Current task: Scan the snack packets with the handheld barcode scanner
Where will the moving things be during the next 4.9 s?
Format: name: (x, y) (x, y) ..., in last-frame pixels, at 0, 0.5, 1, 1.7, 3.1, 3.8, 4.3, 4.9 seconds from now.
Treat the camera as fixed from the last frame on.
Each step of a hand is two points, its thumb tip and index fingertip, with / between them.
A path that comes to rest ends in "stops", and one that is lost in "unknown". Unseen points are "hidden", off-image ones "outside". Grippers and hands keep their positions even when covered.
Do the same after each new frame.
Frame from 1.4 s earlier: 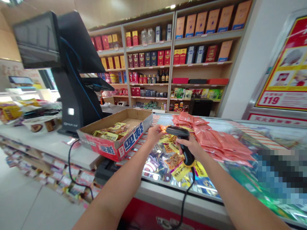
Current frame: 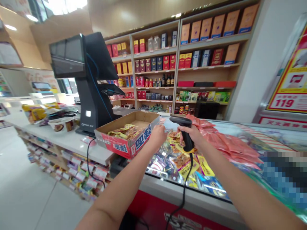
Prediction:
black handheld barcode scanner: (185, 131) (199, 135) (197, 137) (195, 140) (192, 143) (170, 124) (186, 131) (194, 137)
yellow snack packet: hidden (177, 147) (175, 149) (174, 137) hidden (130, 120) hidden hidden
left hand: (165, 133)/(165, 131) (189, 147)/(182, 141) (174, 147)/(173, 141) (172, 129)/(168, 129) unknown
right hand: (178, 127)/(178, 130) (192, 131)/(192, 135) (190, 133)/(191, 138) (188, 136)/(189, 139) (186, 140)/(184, 143) (163, 121)/(164, 125) (179, 127)/(180, 131) (187, 134)/(188, 137)

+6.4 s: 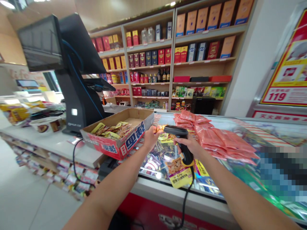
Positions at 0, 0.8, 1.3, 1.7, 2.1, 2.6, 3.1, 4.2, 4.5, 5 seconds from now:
black handheld barcode scanner: (182, 142) (160, 124) (172, 127) (192, 131) (182, 136) (179, 142) (179, 142) (159, 125) (191, 129) (190, 137)
yellow snack packet: (162, 133) (133, 112) hidden hidden hidden hidden hidden hidden hidden hidden
yellow snack packet: (179, 173) (179, 173) (179, 173) (172, 162) (164, 148) (161, 138) (161, 135) hidden hidden hidden
yellow snack packet: (200, 167) (200, 167) (200, 167) (200, 167) (200, 167) (200, 167) (200, 167) (200, 167) (190, 162) (164, 150)
left hand: (160, 131)/(156, 133) (127, 111)/(125, 109) (150, 134)/(154, 133) (176, 167)/(182, 161) (160, 152)/(155, 143) (159, 135)/(156, 135) (158, 133)/(156, 135) (126, 118)/(123, 110) (191, 165)/(192, 159) (159, 151)/(164, 154)
right hand: (175, 139)/(175, 142) (151, 121)/(152, 125) (164, 123)/(164, 127) (184, 127)/(184, 130) (175, 131)/(176, 136) (172, 139)/(173, 142) (172, 139)/(173, 144) (150, 121)/(152, 126) (182, 124)/(182, 127) (182, 133)/(183, 137)

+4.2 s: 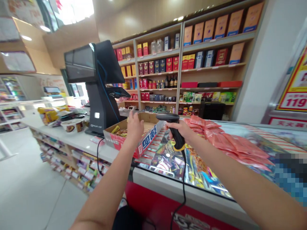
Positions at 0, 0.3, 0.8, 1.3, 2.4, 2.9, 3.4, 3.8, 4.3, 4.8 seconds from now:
black handheld barcode scanner: (174, 128) (203, 132) (202, 140) (190, 140) (188, 144) (188, 144) (189, 142) (182, 124) (185, 130) (194, 136)
yellow snack packet: (199, 164) (203, 163) (178, 151) (169, 147) (168, 138) (168, 135) (168, 133) (151, 114) hidden hidden
left hand: (143, 121)/(140, 114) (203, 166)/(203, 161) (171, 152)/(176, 156) (168, 151)/(161, 141) (172, 134)/(171, 139) unknown
right hand: (166, 124)/(167, 128) (194, 127)/(195, 130) (194, 136)/(195, 140) (185, 135)/(186, 138) (182, 142)/(182, 145) (182, 142)/(182, 147) (183, 139)/(183, 143) (176, 121)/(176, 125) (178, 126)/(179, 130) (187, 134)/(189, 137)

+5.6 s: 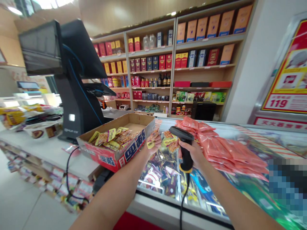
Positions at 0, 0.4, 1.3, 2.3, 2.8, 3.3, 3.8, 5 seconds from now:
black handheld barcode scanner: (185, 145) (178, 150) (179, 141) (188, 142) (185, 144) (183, 146) (181, 148) (155, 131)
yellow snack packet: (153, 141) (154, 140) (155, 128) hidden hidden hidden hidden hidden
yellow snack packet: hidden hidden hidden (171, 138) (172, 144) (166, 138) (163, 131) hidden
left hand: (158, 133)/(156, 135) (158, 138)/(154, 143) (154, 128)/(154, 125) (175, 144)/(167, 136) (171, 155)/(174, 146) (167, 143)/(165, 141) (164, 135)/(163, 138) (123, 119)/(123, 119)
right hand: (178, 142)/(177, 145) (170, 152)/(172, 156) (171, 138)/(172, 142) (181, 138)/(183, 141) (178, 141)/(180, 145) (177, 142)/(178, 146) (173, 148)/(174, 151) (147, 129)/(150, 133)

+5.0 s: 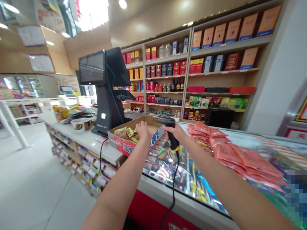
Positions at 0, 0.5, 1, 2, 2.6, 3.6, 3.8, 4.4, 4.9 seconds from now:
black handheld barcode scanner: (169, 130) (200, 141) (197, 140) (193, 145) (190, 149) (171, 131) (172, 135) (214, 146) (216, 151)
red and blue cardboard box: (134, 136) (134, 136) (134, 136) (134, 136) (134, 136) (134, 136) (134, 136) (148, 136) (150, 139)
yellow snack packet: hidden (181, 137) (182, 138) (174, 144) (172, 139) hidden hidden hidden hidden
left hand: (142, 119)/(142, 119) (178, 138)/(178, 133) (181, 140)/(181, 139) (174, 141)/(170, 135) (175, 140)/(173, 136) (141, 116)/(130, 112) (148, 120)/(143, 115) (172, 140)/(172, 141) (196, 143)/(193, 145)
right hand: (163, 128)/(165, 131) (193, 137)/(195, 141) (190, 140)/(191, 144) (186, 144)/(188, 148) (184, 147)/(185, 151) (165, 129)/(167, 132) (165, 133)/(166, 136) (208, 142)/(206, 145) (209, 148)/(208, 151)

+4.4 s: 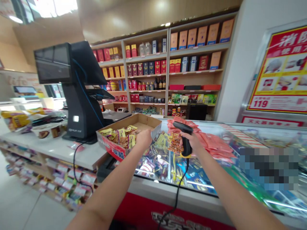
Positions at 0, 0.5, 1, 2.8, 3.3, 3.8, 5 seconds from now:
black handheld barcode scanner: (185, 136) (187, 140) (185, 142) (180, 135) (186, 139) (184, 141) (179, 140)
yellow snack packet: hidden (175, 137) (163, 123) hidden hidden hidden hidden
yellow snack packet: hidden hidden hidden (173, 139) (174, 138) (163, 125) (155, 120)
left hand: (152, 136)/(152, 137) (174, 136)/(171, 138) (161, 127)/(158, 131) (159, 122)/(158, 125) (178, 141)/(169, 143) (161, 130)/(160, 131) (154, 125)/(152, 126)
right hand: (180, 133)/(179, 136) (182, 138)/(181, 141) (179, 140)/(180, 144) (175, 133)/(176, 137) (179, 138)/(181, 142) (178, 138)/(181, 142) (173, 139)/(174, 143)

